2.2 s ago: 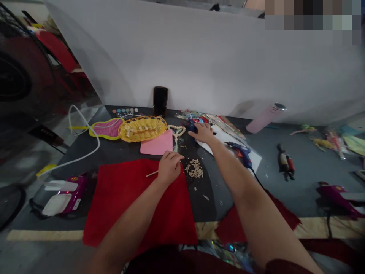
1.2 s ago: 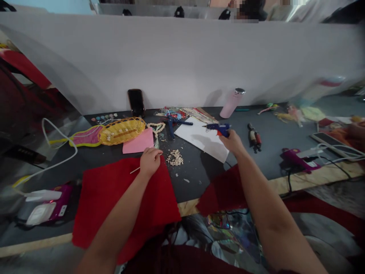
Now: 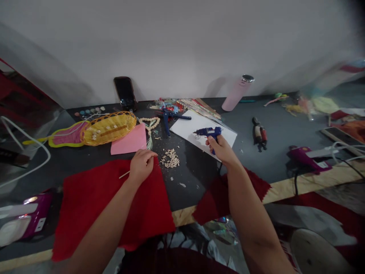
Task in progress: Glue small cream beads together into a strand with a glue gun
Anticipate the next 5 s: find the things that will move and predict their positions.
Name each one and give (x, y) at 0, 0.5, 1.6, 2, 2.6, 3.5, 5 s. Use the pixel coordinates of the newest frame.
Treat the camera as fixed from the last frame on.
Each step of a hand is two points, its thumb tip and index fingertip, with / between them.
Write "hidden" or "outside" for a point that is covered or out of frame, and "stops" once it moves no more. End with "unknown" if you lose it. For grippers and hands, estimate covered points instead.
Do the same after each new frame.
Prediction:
right hand: (209, 137)/(208, 141) (209, 137)/(210, 142) (210, 137)/(211, 141) (210, 137)/(211, 140) (215, 136)/(212, 130) (233, 133)/(223, 120) (202, 131)/(199, 129)

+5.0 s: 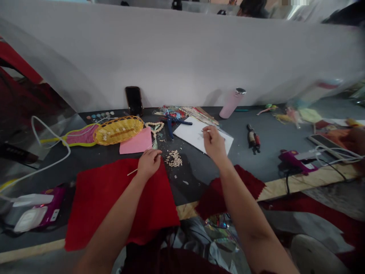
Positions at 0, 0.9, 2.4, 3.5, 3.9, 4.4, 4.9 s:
thin wooden stick: (140, 168) (157, 176) (160, 176) (161, 176) (159, 179) (166, 159) (171, 156)
left hand: (159, 156)/(162, 153) (167, 152)/(168, 149) (171, 159)/(172, 159) (173, 161)/(171, 164) (172, 162)/(171, 165) (170, 158)/(172, 158) (172, 159)/(174, 157)
right hand: (204, 132)/(202, 131) (183, 149)/(180, 148) (176, 159)/(174, 159) (175, 160)/(173, 161) (174, 161)/(172, 162) (177, 154)/(175, 160) (178, 154)/(176, 158)

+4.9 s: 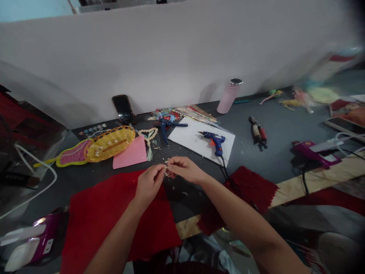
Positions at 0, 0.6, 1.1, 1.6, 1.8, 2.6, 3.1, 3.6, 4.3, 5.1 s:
thin wooden stick: (164, 168) (150, 179) (156, 172) (154, 173) (156, 172) (158, 175) (157, 175) (158, 174) (158, 173) (143, 181)
left hand: (164, 171)/(167, 168) (163, 173)/(165, 170) (159, 171)/(162, 172) (160, 170)/(162, 171) (162, 172)/(164, 175) (164, 174)/(166, 172) (163, 174)/(163, 172) (163, 173)/(162, 174) (162, 173)/(162, 174) (145, 163)/(147, 165)
right hand: (169, 166)/(169, 171) (167, 168)/(167, 173) (169, 170)/(163, 165) (167, 172)/(157, 168) (166, 171)/(160, 168) (167, 169)/(165, 172) (166, 167)/(167, 172) (167, 168)/(166, 172) (165, 167)/(165, 172) (169, 166)/(167, 166)

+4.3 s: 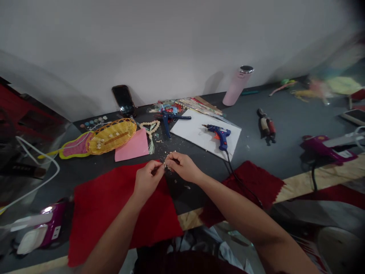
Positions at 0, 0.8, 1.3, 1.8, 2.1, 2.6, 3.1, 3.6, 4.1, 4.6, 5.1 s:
dark blue cutting pliers: (168, 117) (168, 117) (168, 117) (168, 118) (172, 104) (202, 97) (170, 144) (172, 144) (188, 137) (173, 144) (172, 145)
thin wooden stick: (160, 167) (144, 175) (142, 173) (140, 175) (141, 174) (141, 175) (141, 176) (153, 179) (156, 164) (144, 142) (149, 142)
left hand: (163, 167)/(164, 167) (147, 156)/(149, 158) (145, 155)/(147, 156) (144, 155)/(146, 157) (144, 155)/(147, 157) (144, 156)/(145, 158) (146, 158)/(146, 160) (156, 162)/(154, 165) (165, 147)/(164, 151) (150, 139)/(152, 139) (155, 142)/(157, 144)
right hand: (167, 160)/(167, 165) (171, 160)/(168, 159) (167, 132)/(170, 129) (170, 122)/(173, 123) (179, 108)/(179, 112) (195, 130)/(197, 126) (179, 172)/(170, 154) (174, 177)/(168, 152) (180, 169)/(175, 149) (181, 159)/(179, 135) (179, 159)/(176, 138)

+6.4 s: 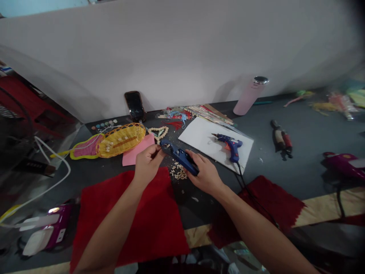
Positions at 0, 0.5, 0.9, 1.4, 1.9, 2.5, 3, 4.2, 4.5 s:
left hand: (165, 150)/(166, 154) (165, 150)/(165, 153) (165, 151)/(165, 153) (165, 152)/(165, 153) (165, 153)/(166, 156) (167, 153)/(167, 159) (164, 151)/(165, 155) (165, 154)/(165, 160) (165, 155)/(164, 163)
right hand: (188, 169)/(185, 151) (187, 170)/(184, 153) (186, 171)/(183, 155) (187, 171)/(185, 157) (187, 172)/(184, 157) (189, 173)/(185, 160) (189, 167)/(189, 155) stops

